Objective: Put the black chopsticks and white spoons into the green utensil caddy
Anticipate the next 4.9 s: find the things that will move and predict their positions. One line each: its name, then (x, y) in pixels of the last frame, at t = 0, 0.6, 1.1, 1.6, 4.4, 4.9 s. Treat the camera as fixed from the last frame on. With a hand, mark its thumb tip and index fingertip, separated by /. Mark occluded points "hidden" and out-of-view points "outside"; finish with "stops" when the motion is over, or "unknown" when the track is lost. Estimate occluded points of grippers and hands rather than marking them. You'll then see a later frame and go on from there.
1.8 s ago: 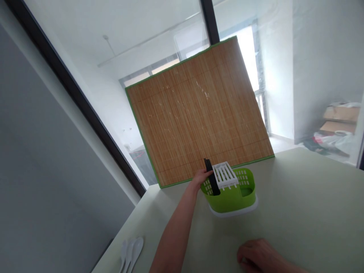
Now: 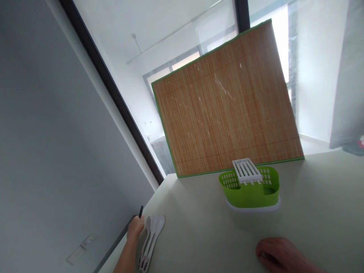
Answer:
bunch of white spoons: (151, 237) (151, 237) (151, 237) (151, 237) (157, 230) (158, 231)
black chopsticks: (140, 213) (151, 213) (155, 214) (144, 239) stops
left hand: (144, 213)/(144, 220) (153, 214)/(153, 219) (155, 213)/(153, 217) (198, 188)/(198, 185) (154, 246)/(154, 236) (152, 243)/(154, 244)

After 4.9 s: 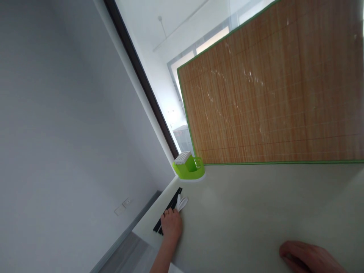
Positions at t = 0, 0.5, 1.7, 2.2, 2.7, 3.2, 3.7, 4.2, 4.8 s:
bunch of white spoons: (180, 206) (217, 203) (303, 232) (308, 244) (335, 253) stops
black chopsticks: (170, 207) (170, 207) (170, 207) (170, 207) (173, 205) (173, 205) (171, 203) (172, 200) (268, 227)
left hand: (174, 214)/(176, 215) (209, 215)/(213, 212) unknown

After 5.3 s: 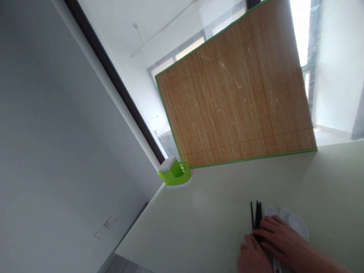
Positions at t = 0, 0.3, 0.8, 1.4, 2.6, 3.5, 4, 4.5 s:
green utensil caddy: (175, 174) (175, 174) (175, 174) (176, 175) (263, 176) stops
black chopsticks: (257, 224) (258, 224) (259, 232) (259, 232) (259, 232) (259, 232) (259, 232) (271, 235)
left hand: (252, 253)/(251, 237) (267, 260)/(257, 243) (187, 179)/(182, 169) (171, 169)/(160, 166) (268, 160)/(249, 150) (261, 178)/(249, 164) (261, 225)/(253, 228) (268, 234)/(265, 239)
right hand: (262, 245)/(251, 235) (263, 246)/(254, 237) (268, 230)/(261, 223) (274, 214)/(268, 209) (274, 209)/(268, 210) (278, 203)/(274, 202) (275, 208)/(271, 208) (270, 215)/(268, 215)

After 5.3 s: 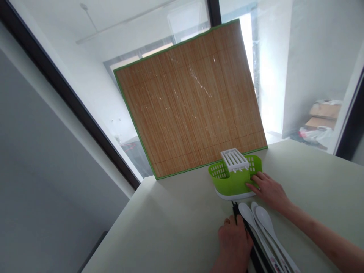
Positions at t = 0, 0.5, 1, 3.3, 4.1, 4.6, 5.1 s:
black chopsticks: (249, 237) (247, 236) (245, 237) hidden (218, 232) (215, 225) (222, 211)
left hand: (245, 233)/(242, 222) (241, 230)/(243, 217) (241, 225)/(240, 212) unknown
right hand: (248, 183)/(253, 184) (252, 188)/(251, 185) (245, 221)/(250, 225) (244, 235)/(248, 239) outside (246, 266)/(246, 262) (239, 239)/(231, 226)

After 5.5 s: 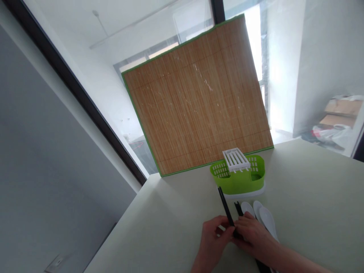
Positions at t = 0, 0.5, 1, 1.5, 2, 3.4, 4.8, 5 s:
black chopsticks: (229, 215) (231, 216) (233, 218) (207, 154) (223, 162) stops
black chopsticks: (239, 212) (239, 212) (239, 212) (239, 212) (239, 212) (234, 228) (232, 215) (228, 212)
left hand: (232, 230)/(236, 226) (231, 221)/(233, 216) (235, 223)/(238, 220) (207, 152)/(205, 150) (223, 163)/(222, 160) (238, 234)/(228, 228) (222, 227)/(228, 228) (222, 226)/(227, 228)
right hand: (233, 236)/(234, 238) (236, 239)/(238, 241) (238, 242)/(240, 242) (238, 229)/(232, 227) (238, 227)/(235, 229) (243, 217)/(245, 224) (242, 225)/(242, 230) (241, 224)/(242, 229)

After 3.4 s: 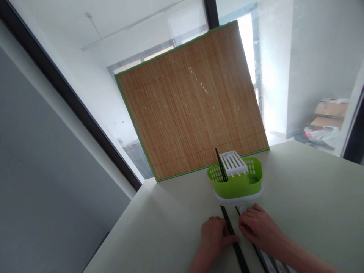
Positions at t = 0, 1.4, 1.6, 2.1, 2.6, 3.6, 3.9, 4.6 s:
black chopsticks: (233, 237) (231, 222) (227, 219) (228, 217) (236, 220) (207, 152) (205, 148) (213, 159)
single black chopstick: hidden hidden (232, 220) (235, 243) stops
left hand: (238, 241)/(227, 235) (221, 234)/(227, 234) (221, 233)/(225, 235) (229, 219)/(232, 218) (239, 232)/(241, 229) (206, 147)/(205, 147) (205, 145)/(205, 144) (214, 158)/(213, 158)
right hand: (242, 223)/(244, 230) (241, 231)/(241, 236) (240, 230)/(241, 235) (235, 239)/(236, 242) (240, 242)/(238, 245) (239, 229)/(238, 233) stops

